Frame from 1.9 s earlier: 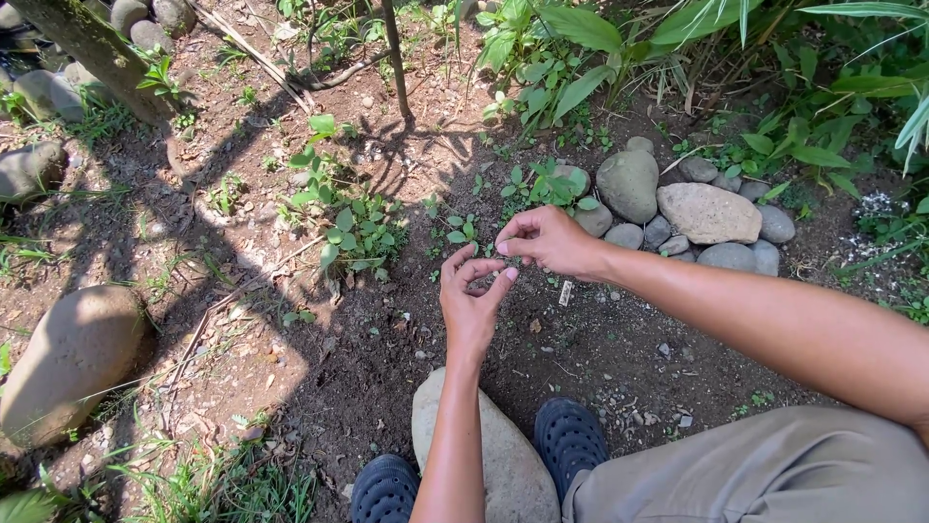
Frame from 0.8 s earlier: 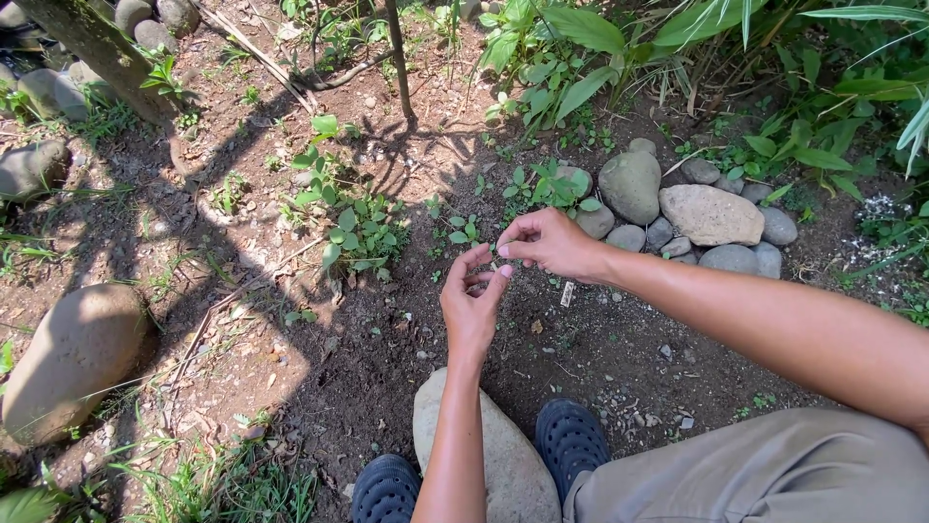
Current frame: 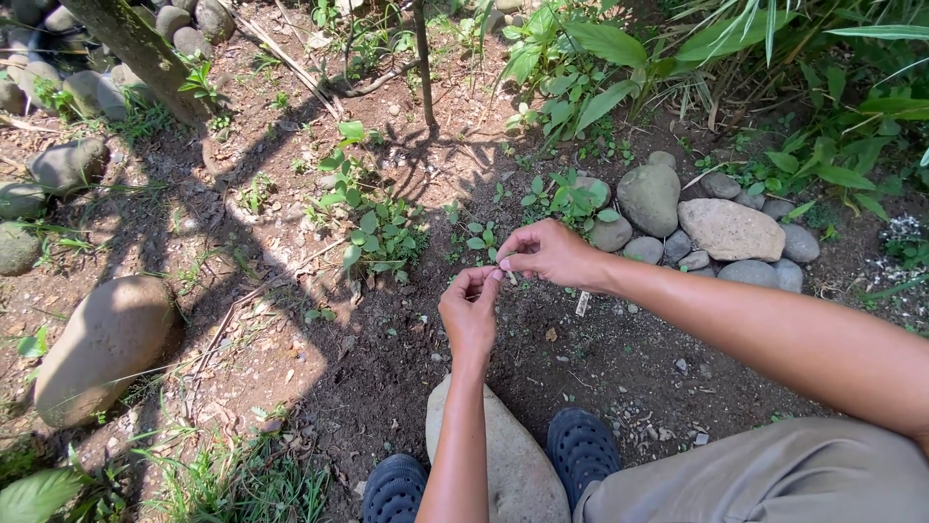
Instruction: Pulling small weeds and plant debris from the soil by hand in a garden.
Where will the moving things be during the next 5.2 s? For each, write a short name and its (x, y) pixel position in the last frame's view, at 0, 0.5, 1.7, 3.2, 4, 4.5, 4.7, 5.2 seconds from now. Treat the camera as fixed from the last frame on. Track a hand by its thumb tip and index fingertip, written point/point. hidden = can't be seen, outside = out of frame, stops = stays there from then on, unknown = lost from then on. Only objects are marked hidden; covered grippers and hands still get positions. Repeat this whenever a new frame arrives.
tiny green weed sprig: (505, 272) (484, 278) (439, 265) hidden hidden hidden hidden hidden
left hand: (498, 272)/(500, 271) (481, 275)/(482, 272) (426, 266)/(427, 266) (265, 380)/(267, 378) (256, 378)/(260, 379) (315, 334)/(318, 327) (341, 319)/(348, 318) (425, 260)/(423, 261)
right hand: (506, 268)/(500, 260) (489, 272)/(481, 265) (452, 259)/(450, 256) (284, 353)/(288, 352) (302, 373)/(295, 367) (338, 339)/(333, 333) (363, 324)/(355, 321) (443, 254)/(438, 243)

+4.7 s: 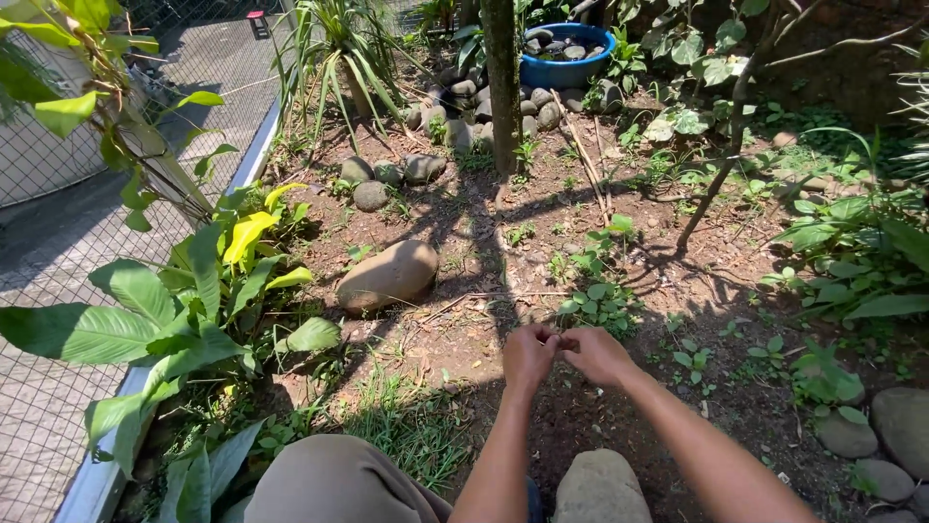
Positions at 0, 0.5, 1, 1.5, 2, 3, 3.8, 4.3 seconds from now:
small weed seedling with oval leaves: (691, 357) (691, 357) (691, 357) (691, 357) (685, 353) (698, 347) (715, 280) (655, 334)
left hand: (555, 338)/(558, 341) (642, 335)/(637, 336) (696, 346)/(693, 344) (694, 382)/(680, 363) (684, 378)/(676, 362) (697, 351)/(691, 345) (713, 295)/(711, 295) (661, 352)/(656, 352)
right hand: (566, 353)/(558, 348) (665, 337)/(661, 329) (761, 374)/(756, 372) (735, 393)/(719, 380) (731, 387)/(720, 376) (748, 371)/(738, 366) (718, 314)/(711, 299) (692, 364)/(681, 352)

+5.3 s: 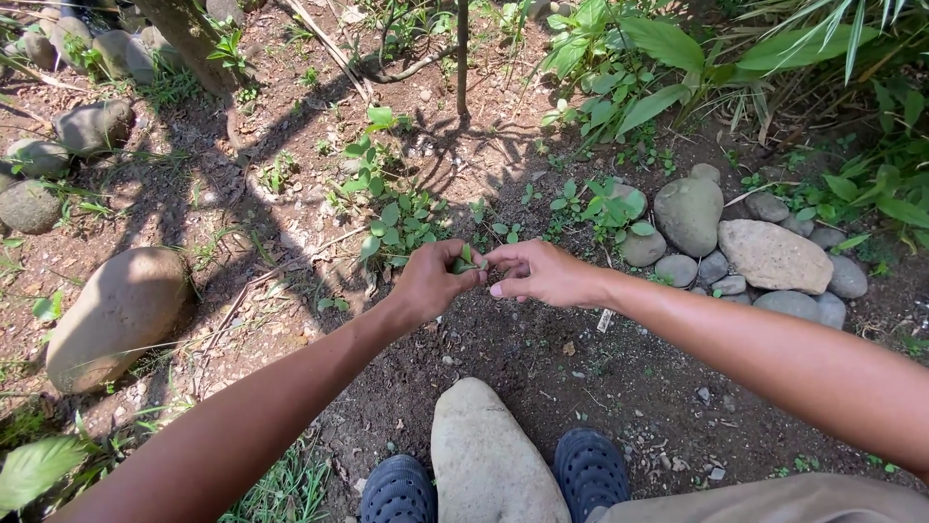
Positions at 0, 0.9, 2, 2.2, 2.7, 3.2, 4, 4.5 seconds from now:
small weed seedling with oval leaves: (464, 260) (462, 263) (460, 274) (468, 300) (481, 281) (473, 289) (462, 303) (472, 245)
left hand: (480, 281)/(481, 275) (471, 278)/(470, 277) (490, 290)/(481, 291) (482, 302)/(481, 304) (472, 291)/(471, 297) (472, 291)/(469, 296) (474, 297)/(469, 302) (459, 208)/(462, 230)
right hand: (498, 293)/(482, 268) (498, 294)/(487, 259) (502, 284)/(501, 285) (501, 288)/(497, 290) (502, 287)/(510, 285) (493, 297)/(482, 270) (493, 292)/(483, 282) (488, 259)/(482, 266)

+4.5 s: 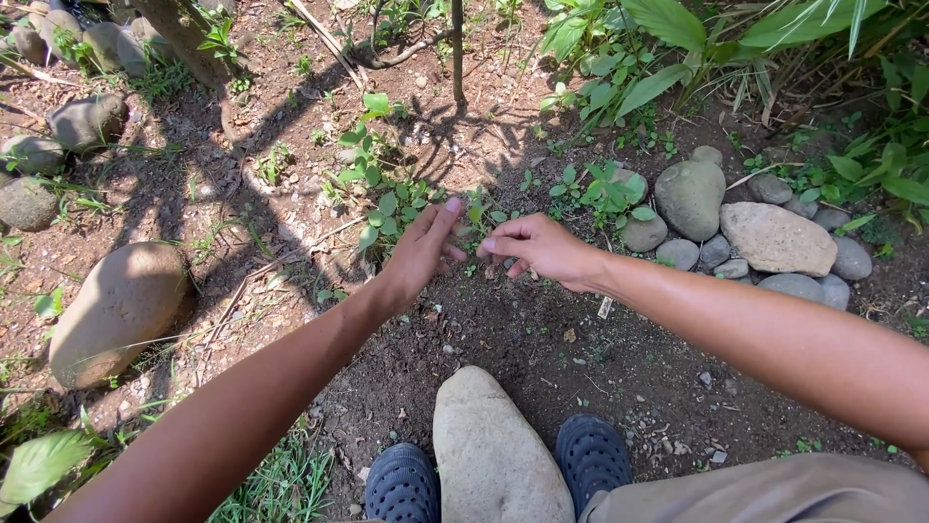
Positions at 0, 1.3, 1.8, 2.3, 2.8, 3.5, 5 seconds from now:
small weed seedling with oval leaves: (470, 232) (462, 207) stops
left hand: (456, 195)/(461, 218) (467, 226)/(463, 230) (465, 228)/(461, 232) (465, 228)/(460, 235) (468, 232)/(463, 237) (468, 234)/(463, 241) (466, 240)/(461, 242)
right hand: (487, 246)/(481, 253) (494, 280)/(501, 273) (483, 291)/(473, 253) (486, 286)/(480, 249) (489, 289)/(487, 258) (491, 275)/(499, 271) (489, 274)/(498, 266)

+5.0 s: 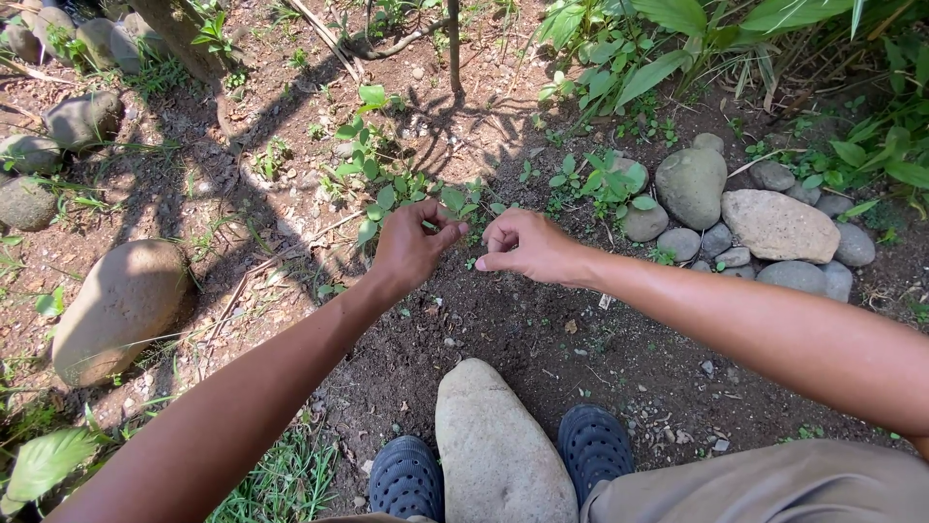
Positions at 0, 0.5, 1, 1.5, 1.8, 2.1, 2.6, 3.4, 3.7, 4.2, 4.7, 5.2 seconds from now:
small weed seedling with oval leaves: (457, 203) (457, 203) (460, 202) (459, 203) (460, 203) (464, 209) (483, 221) (487, 220) (489, 215) (492, 207) (494, 206) (479, 226)
left hand: (464, 231)/(458, 233) (464, 231)/(458, 232) (466, 233)/(460, 235) (466, 231)/(461, 234) (467, 231)/(461, 233) (471, 237)/(467, 237) (479, 245)/(478, 245) (472, 255)/(477, 246) (473, 258)/(478, 248) (473, 263)/(476, 254) (469, 273)/(471, 259) (470, 267)/(469, 258)
right hand: (487, 264)/(496, 257) (484, 268)/(489, 262) (475, 291)/(473, 233) (485, 276)/(489, 257) (478, 282)/(473, 228) (480, 255)/(479, 243) (482, 254)/(485, 248) (487, 244)/(485, 238) (490, 236)/(490, 231) (495, 234)/(496, 232) (498, 230)/(498, 226) (480, 248)/(482, 243)

